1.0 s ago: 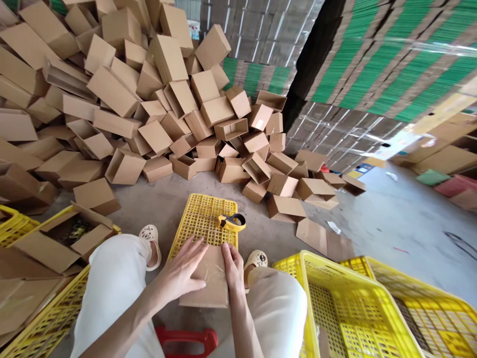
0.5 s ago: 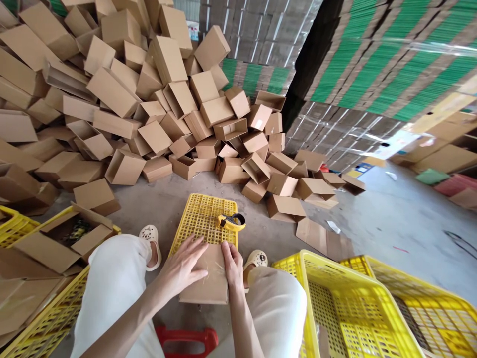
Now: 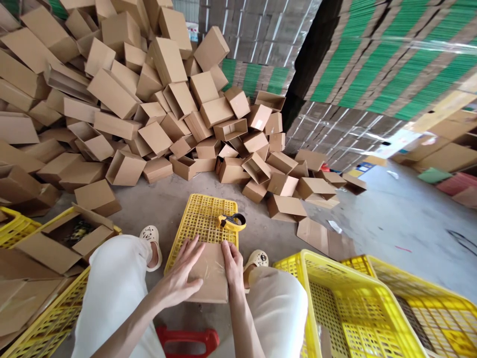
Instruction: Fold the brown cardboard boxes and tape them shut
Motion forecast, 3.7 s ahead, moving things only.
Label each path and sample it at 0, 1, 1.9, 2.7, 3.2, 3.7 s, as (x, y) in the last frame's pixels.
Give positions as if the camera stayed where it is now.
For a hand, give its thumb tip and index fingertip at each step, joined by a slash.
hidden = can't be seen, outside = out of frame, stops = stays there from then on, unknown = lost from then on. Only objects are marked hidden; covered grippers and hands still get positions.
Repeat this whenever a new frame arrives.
left hand: (195, 276)/(204, 242) (195, 276)/(203, 242) (196, 272)/(203, 241) (193, 278)/(203, 242) (200, 260)/(205, 239) (200, 256)/(206, 242)

